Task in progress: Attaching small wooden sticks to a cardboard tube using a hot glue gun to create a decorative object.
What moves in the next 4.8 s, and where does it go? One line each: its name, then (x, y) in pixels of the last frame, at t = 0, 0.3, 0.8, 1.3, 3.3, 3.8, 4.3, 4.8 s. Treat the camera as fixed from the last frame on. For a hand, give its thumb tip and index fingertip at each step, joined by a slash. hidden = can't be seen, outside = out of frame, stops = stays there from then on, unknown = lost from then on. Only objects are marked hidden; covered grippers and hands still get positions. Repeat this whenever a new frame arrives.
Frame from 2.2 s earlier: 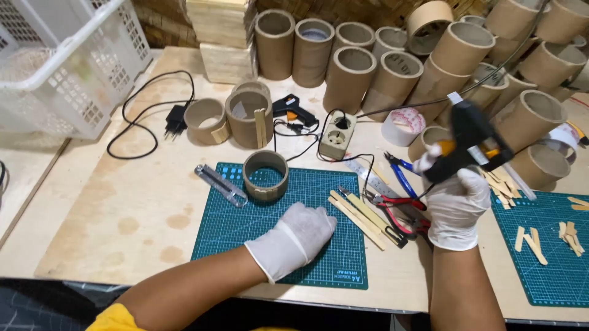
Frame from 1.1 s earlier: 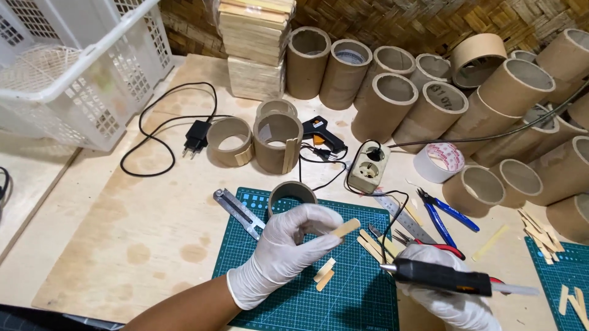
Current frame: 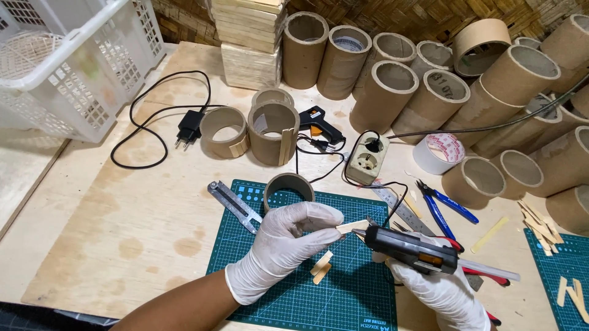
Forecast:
black hot glue gun: (412, 250) (413, 251) (411, 249) (411, 252) (408, 255) (540, 209) (460, 195) (464, 199)
small wooden stick: (352, 226) (353, 228) (353, 229) (352, 230) (351, 227) (342, 211) (349, 222) (352, 222)
left hand: (339, 233)/(340, 217) (338, 234)/(339, 221) (339, 235)/(341, 223) (339, 237)/(340, 222) (341, 237)/(338, 225) (327, 216)/(329, 205) (337, 224)/(342, 211) (336, 224)/(341, 212)
right hand: (395, 270)/(399, 230) (427, 248)/(393, 242) (425, 244)/(391, 241) (419, 243)/(392, 234) (381, 259)/(391, 247) (523, 233)/(527, 205) (464, 220)/(475, 191) (469, 219)/(491, 196)

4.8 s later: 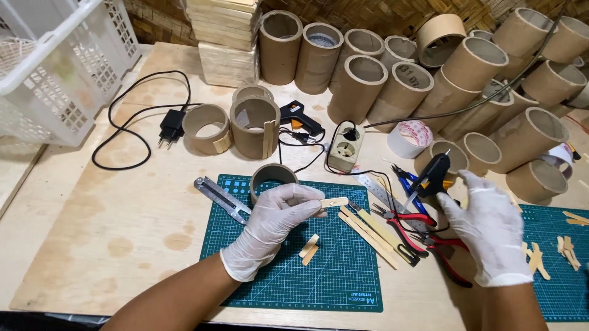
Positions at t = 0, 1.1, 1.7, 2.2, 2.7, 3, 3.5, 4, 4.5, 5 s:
short cardboard tube with sticks: (273, 179) (273, 179) (276, 187) (274, 186) (293, 173) (301, 182) (333, 216) (335, 224) (331, 216) (335, 217)
small wooden stick: (334, 202) (345, 237) (310, 257) (309, 260) (308, 263) (315, 256) (336, 202) (340, 206) (409, 274) (360, 229)
left hand: (320, 205)/(323, 194) (315, 200)/(323, 196) (289, 225)/(287, 187) (271, 217)/(275, 209) (297, 194)/(301, 176) (304, 196)/(309, 183) (334, 237)/(338, 202) (336, 250)/(341, 207) (332, 243)/(336, 204) (334, 245)/(336, 206)
right hand: (438, 194)/(456, 173) (355, 239)/(360, 230) (322, 271)/(320, 258) (314, 267)/(321, 258) (318, 266)/(322, 260) (326, 258)/(322, 259) (352, 201)/(354, 198) (355, 215)/(354, 204) (411, 260)/(409, 266) (373, 222)/(372, 219)

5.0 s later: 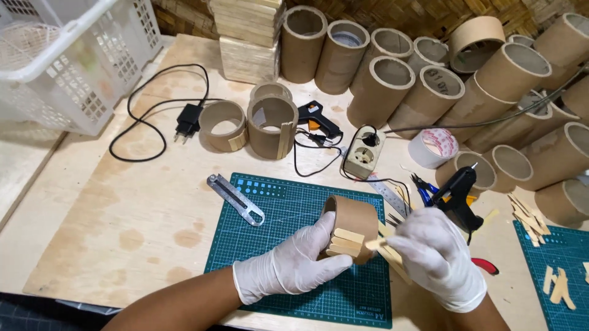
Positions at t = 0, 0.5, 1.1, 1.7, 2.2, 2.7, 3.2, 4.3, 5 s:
short cardboard tube with sticks: (352, 228) (354, 237) (352, 234) (354, 237) (354, 234) (352, 232) (350, 224) (350, 206) (350, 212)
small wooden stick: (377, 244) (360, 237) (353, 241) (353, 243) (349, 240) (348, 237) (346, 234) (348, 218) (348, 216)
left hand: (349, 258)/(353, 216) (351, 267)/(355, 226) (349, 264)/(355, 221) (350, 264)/(357, 221) (349, 262)/(349, 210) (348, 262)/(351, 216) (345, 259)/(344, 217) (346, 237)/(349, 207) (342, 225)/(357, 195)
right hand: (392, 236)/(392, 234) (381, 250)/(374, 238) (385, 264)/(367, 245) (383, 278)/(364, 253) (376, 268)/(355, 248) (373, 265)/(355, 244) (366, 254)/(361, 245) (354, 217)/(350, 185) (373, 224)/(352, 189)

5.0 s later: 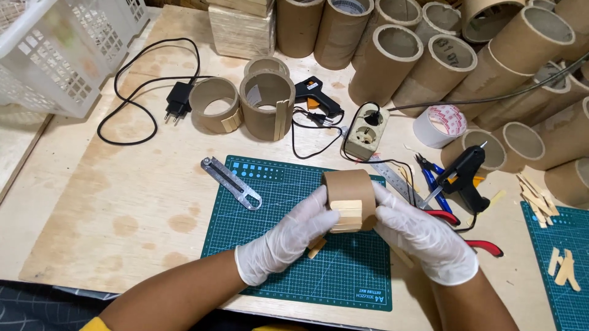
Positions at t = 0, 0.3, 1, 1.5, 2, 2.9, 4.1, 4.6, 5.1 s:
short cardboard tube with sticks: (349, 200) (340, 204) (353, 190) (349, 188) (348, 182) (333, 177) (316, 171) (290, 172) (286, 174)
small wooden stick: (346, 204) (336, 201) (335, 190) (336, 195) (332, 190) (329, 192) (309, 177) hidden hidden
left hand: (339, 216)/(356, 182) (332, 202)/(348, 182) (319, 189)/(348, 181) (327, 202)/(348, 186) (322, 198)/(342, 179) (323, 190)/(337, 162) (319, 179)/(327, 161) (302, 206)/(293, 191) (314, 251)/(308, 229)
right hand: (374, 212)/(351, 175) (347, 222)/(333, 176) (382, 209)/(367, 181) (382, 201)/(375, 171) (354, 219)/(357, 230) (354, 200)/(363, 185) (378, 209)/(365, 195) (393, 210)/(389, 205) (456, 204)/(486, 176)

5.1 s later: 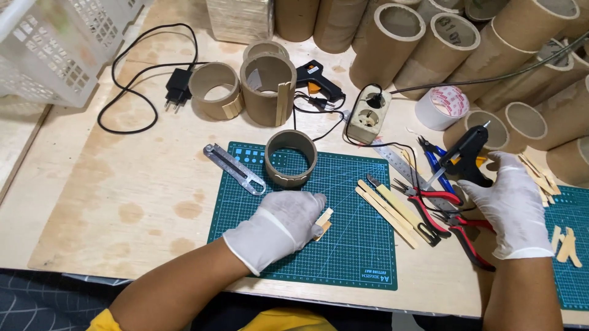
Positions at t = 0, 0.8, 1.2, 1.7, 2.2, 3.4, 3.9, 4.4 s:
black hot glue gun: (467, 154) (493, 134) (442, 167) (415, 189) (438, 205) (414, 206) (411, 204) (405, 205)
small wooden stick: hidden (328, 222) (344, 207) (359, 207) (366, 206) (352, 181) (353, 186) (351, 186)
left hand: (319, 231)/(313, 210) (320, 228)/(315, 214) (339, 211)/(335, 208) (349, 204)/(354, 196) (344, 197)/(356, 183) (334, 182)/(335, 186) (337, 187)/(339, 187) (331, 185)/(336, 187)
right hand: (458, 183)/(488, 154) (470, 164)/(476, 140) (407, 195)/(399, 164) (367, 214)/(369, 186) (372, 213)/(377, 190) (382, 217)/(382, 208) (411, 197)/(377, 200) (393, 191)/(359, 194)

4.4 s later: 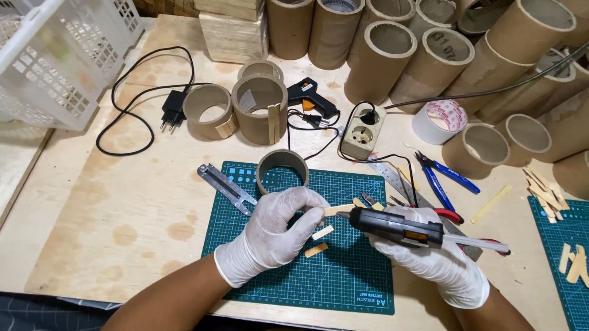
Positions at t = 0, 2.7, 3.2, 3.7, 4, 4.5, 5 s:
black hot glue gun: (398, 227) (402, 234) (384, 224) (491, 164) (473, 162) hidden hidden
small wooden stick: (339, 210) (333, 202) (327, 189) (316, 175) (317, 178) (305, 155) (309, 170)
left hand: (319, 209)/(324, 210) (315, 205)/(319, 206) (310, 193)/(314, 191) (297, 175)/(303, 179) (300, 174)/(305, 182) (285, 157)/(291, 163) (287, 168)/(294, 174)
right hand: (388, 209)/(353, 214) (372, 237)/(380, 229) (381, 243)/(379, 213) (483, 187)/(499, 175) (470, 186)/(494, 165) unknown

